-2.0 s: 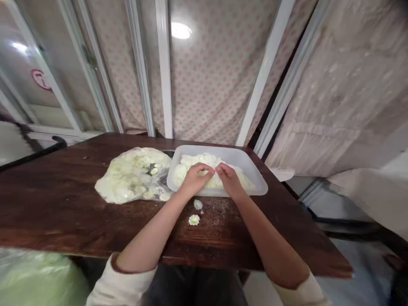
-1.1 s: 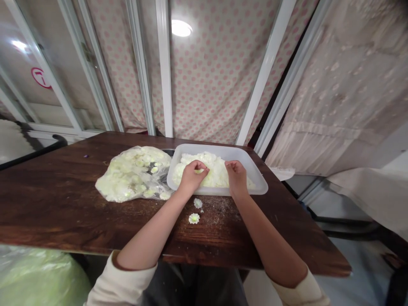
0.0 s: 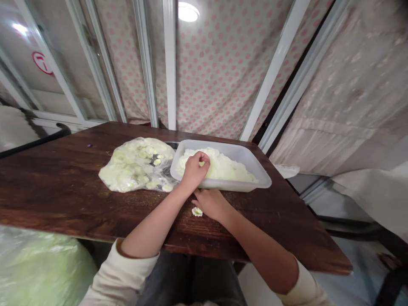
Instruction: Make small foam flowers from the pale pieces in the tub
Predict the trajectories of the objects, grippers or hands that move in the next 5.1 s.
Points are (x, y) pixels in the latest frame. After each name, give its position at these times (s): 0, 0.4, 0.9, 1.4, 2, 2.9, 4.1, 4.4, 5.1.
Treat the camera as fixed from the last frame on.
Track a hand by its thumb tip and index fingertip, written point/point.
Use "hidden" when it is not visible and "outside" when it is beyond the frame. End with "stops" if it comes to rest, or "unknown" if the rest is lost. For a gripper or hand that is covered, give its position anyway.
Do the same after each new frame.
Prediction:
white foam flower with yellow-green centre: (197, 212) (197, 212) (197, 212) (202, 203) (223, 166) stops
left hand: (207, 163)/(209, 162) (203, 157)/(203, 157) (201, 155)/(201, 156) (202, 156)/(201, 157) (219, 169)/(221, 164) (216, 173)/(224, 164) (221, 170)/(222, 163) (210, 159)/(213, 157) (211, 150)/(210, 153)
right hand: (195, 201)/(196, 194) (202, 191)/(197, 192) (194, 229)/(192, 211) (197, 208)/(198, 208) (221, 165)/(218, 164) (222, 165)/(214, 164) (222, 166)/(215, 165) (226, 161)/(218, 162) (224, 162)/(215, 163)

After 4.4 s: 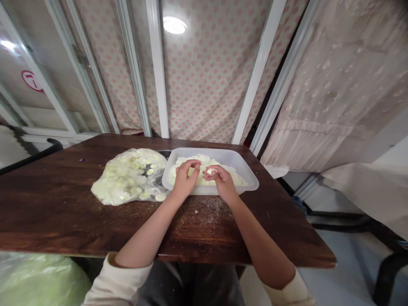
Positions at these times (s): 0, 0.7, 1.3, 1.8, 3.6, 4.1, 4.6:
white foam flower with yellow-green centre: (210, 172) (209, 172) (207, 173) (207, 173) (207, 177) (207, 177) (200, 199)
left hand: (198, 168)/(201, 165) (201, 157)/(201, 159) (201, 170)/(206, 156) (203, 179)/(203, 177) unknown
right hand: (212, 169)/(206, 170) (211, 169)/(204, 171) (209, 172)/(202, 172) (209, 173)/(202, 171) (211, 174)/(203, 175) (210, 176)/(203, 174) (195, 199)/(192, 201)

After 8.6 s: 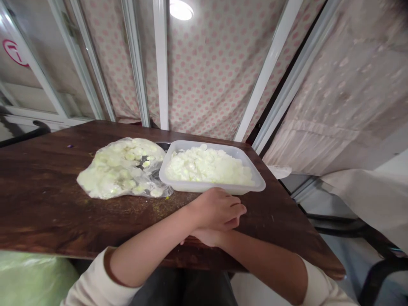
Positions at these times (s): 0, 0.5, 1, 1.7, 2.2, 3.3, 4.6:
left hand: (237, 217)/(239, 214) (239, 222)/(241, 217) (225, 193)/(234, 198) (177, 154)/(184, 158) (174, 155)/(183, 158) (221, 180)/(223, 176) (220, 180)/(219, 178)

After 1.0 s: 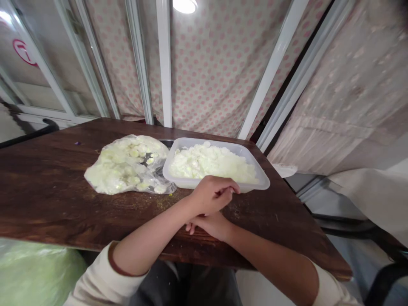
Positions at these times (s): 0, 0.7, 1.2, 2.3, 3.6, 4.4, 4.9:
left hand: (229, 191)/(238, 195) (180, 151)/(187, 154) (178, 151)/(187, 155) (224, 178)/(227, 173) (224, 178)/(223, 176) stops

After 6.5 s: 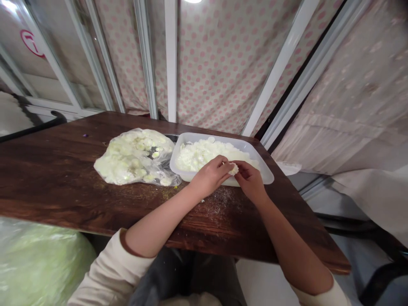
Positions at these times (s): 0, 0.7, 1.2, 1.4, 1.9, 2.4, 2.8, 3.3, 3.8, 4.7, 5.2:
white foam flower with yellow-green centre: (233, 169) (233, 170) (232, 170) (232, 170) (231, 170) (232, 171) (230, 170) (229, 170) (228, 170) (239, 175) (238, 174)
left hand: (229, 173)/(233, 167) (234, 177)/(232, 170) (234, 178)/(231, 171) (231, 176)/(232, 172) (230, 175)/(231, 172) (231, 176)/(233, 171) (230, 175)/(231, 171) (228, 174)/(234, 160) (225, 174)/(232, 165) (219, 167)/(218, 161) (222, 160)/(220, 153)
right hand: (232, 172)/(230, 166) (235, 171)/(235, 178) (234, 172)/(236, 179) (235, 172)/(235, 179) (232, 174)/(231, 174) (234, 174)/(233, 174) (233, 172)/(233, 175) (231, 174)/(233, 176) stops

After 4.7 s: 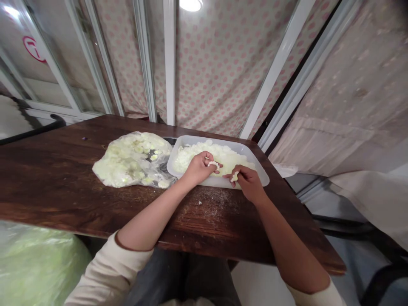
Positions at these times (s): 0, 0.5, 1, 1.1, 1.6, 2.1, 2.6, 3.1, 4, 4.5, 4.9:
white foam flower with yellow-green centre: (235, 177) (233, 176) (206, 206) (211, 207) stops
small whitish scalloped foam flower: (213, 164) (216, 161) (215, 163) (214, 160) (223, 172) (225, 171) (225, 170) (228, 172) (225, 170) (225, 165) (215, 149)
left hand: (216, 170)/(215, 163) (219, 162)/(217, 156) (220, 161)/(216, 163) (219, 161)/(217, 164) (221, 171)/(222, 172) (226, 171)/(227, 175) (228, 171)/(227, 178) (227, 172)/(221, 181) (227, 170)/(218, 181) (226, 167)/(219, 177) (215, 151)/(213, 160)
right hand: (232, 174)/(232, 178) (233, 177)/(231, 180) (209, 197)/(204, 197) (216, 191)/(214, 192) (225, 176)/(223, 180) (228, 173)/(227, 182) (230, 172)/(226, 178) (230, 173)/(232, 182) (228, 173)/(229, 180) (228, 167)/(230, 174) (218, 149)/(221, 156)

